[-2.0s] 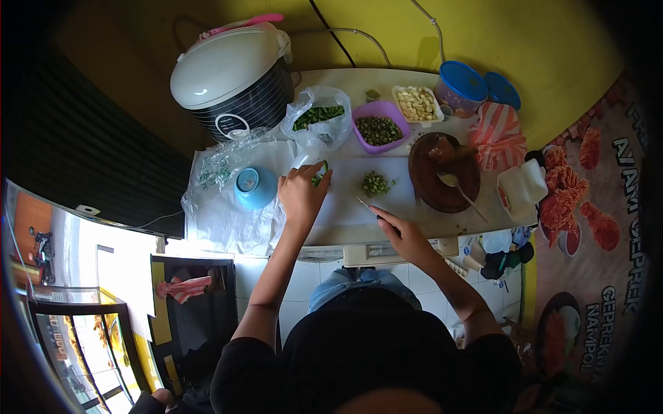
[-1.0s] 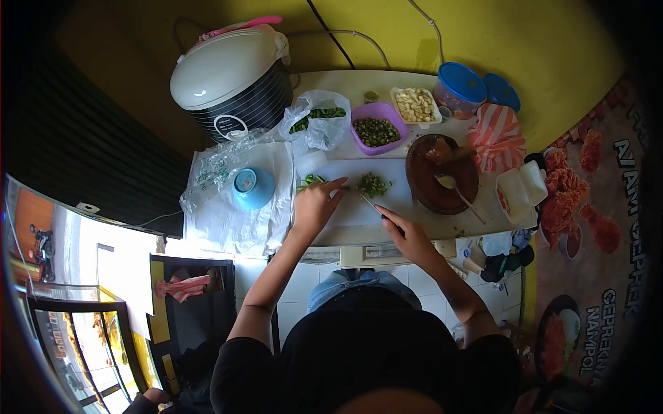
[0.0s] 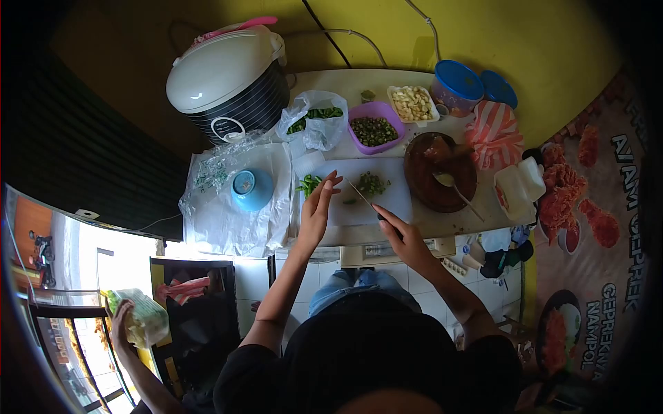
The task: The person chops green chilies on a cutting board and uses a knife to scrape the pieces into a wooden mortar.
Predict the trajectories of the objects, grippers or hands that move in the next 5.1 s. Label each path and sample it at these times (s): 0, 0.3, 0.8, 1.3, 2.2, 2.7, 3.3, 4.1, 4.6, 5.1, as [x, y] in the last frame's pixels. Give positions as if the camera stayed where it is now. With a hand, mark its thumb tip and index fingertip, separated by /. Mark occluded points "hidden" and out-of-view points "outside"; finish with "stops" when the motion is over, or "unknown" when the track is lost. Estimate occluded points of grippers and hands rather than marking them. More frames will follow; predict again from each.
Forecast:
black-handled kitchen knife: [375, 210] [375, 211] [383, 213] [404, 189] [406, 188] [403, 181] [397, 169] [404, 190] [369, 209] [375, 211]
left hand: [330, 183]/[337, 173] [313, 176]/[349, 174] [323, 173]/[357, 175] [347, 211]/[346, 199] [349, 206]/[345, 199] [348, 207]/[345, 199] [347, 206]/[344, 200] [347, 206]/[344, 198] [340, 208]/[337, 201] [347, 204]/[345, 197]
right hand: [381, 226]/[374, 205] [378, 224]/[372, 202] [384, 221]/[380, 198] [407, 204]/[406, 181] [410, 211]/[410, 188] [403, 193]/[407, 181] [397, 183]/[399, 165] [408, 208]/[406, 186] [376, 228]/[372, 206] [380, 227]/[375, 205]

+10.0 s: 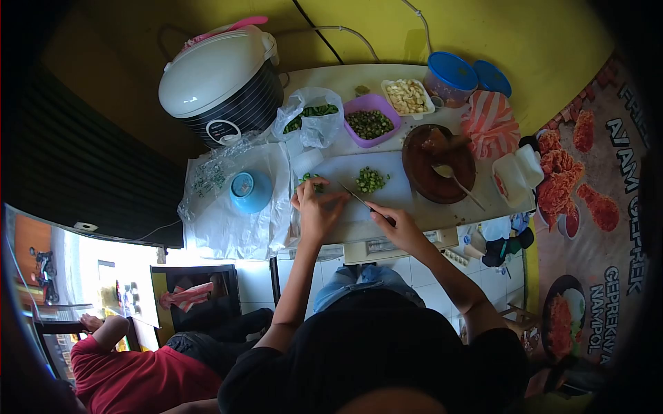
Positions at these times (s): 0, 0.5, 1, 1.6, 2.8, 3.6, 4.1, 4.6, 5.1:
black-handled kitchen knife: [368, 205] [382, 207] [379, 206] [375, 209] [375, 212] [378, 209] [374, 209] stops
green chili: hidden hidden [306, 181] [309, 191] [350, 197] stops
left hand: [345, 200]/[342, 195] [349, 196]/[345, 192] [302, 187]/[302, 177] [311, 196]/[304, 192] [350, 203]/[344, 197] stops
right hand: [372, 217]/[367, 202] [387, 218]/[380, 204] [382, 218]/[376, 202] [381, 225]/[374, 209] [382, 226]/[375, 208] [384, 221]/[376, 205] [381, 222]/[374, 206] [376, 216]/[369, 201] [377, 216]/[370, 201]

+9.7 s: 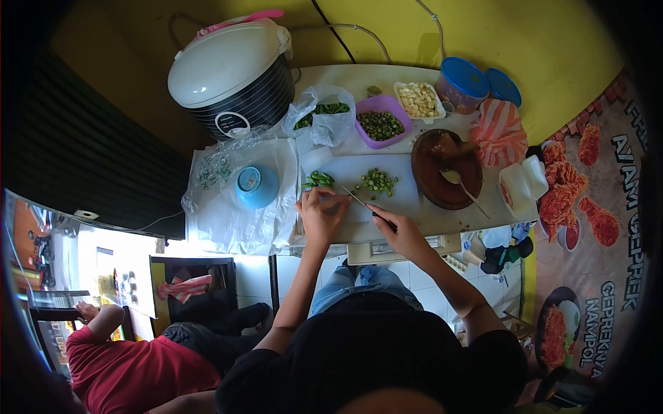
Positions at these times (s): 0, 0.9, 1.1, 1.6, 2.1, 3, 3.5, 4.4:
green chili: hidden hidden hidden hidden hidden [322, 183] [348, 193] [349, 193]
left hand: [346, 202]/[343, 198] [346, 201]/[343, 197] [346, 202]/[343, 197] [347, 201]/[342, 198] [346, 200]/[342, 196] [321, 192]/[323, 185] [347, 200]/[344, 193] [348, 199]/[344, 193]

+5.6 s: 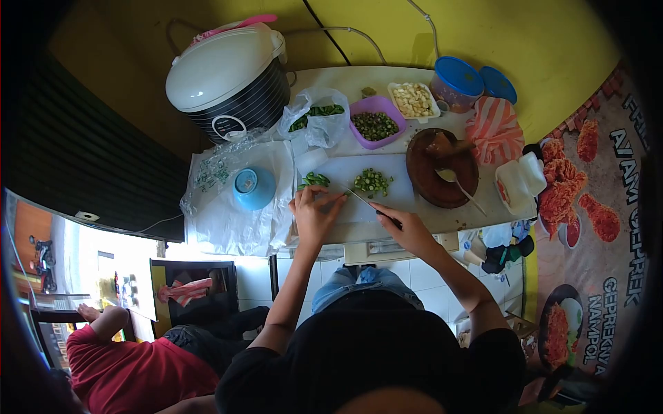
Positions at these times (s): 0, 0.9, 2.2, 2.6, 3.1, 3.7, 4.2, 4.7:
green chili: hidden hidden hidden hidden hidden hidden [323, 181] [339, 193]
left hand: [342, 201]/[338, 196] [342, 201]/[338, 197] [341, 202]/[337, 198] [340, 203]/[336, 199] [341, 202]/[335, 198] [347, 194]/[344, 186] [314, 186]/[316, 179] [338, 198]/[338, 192]

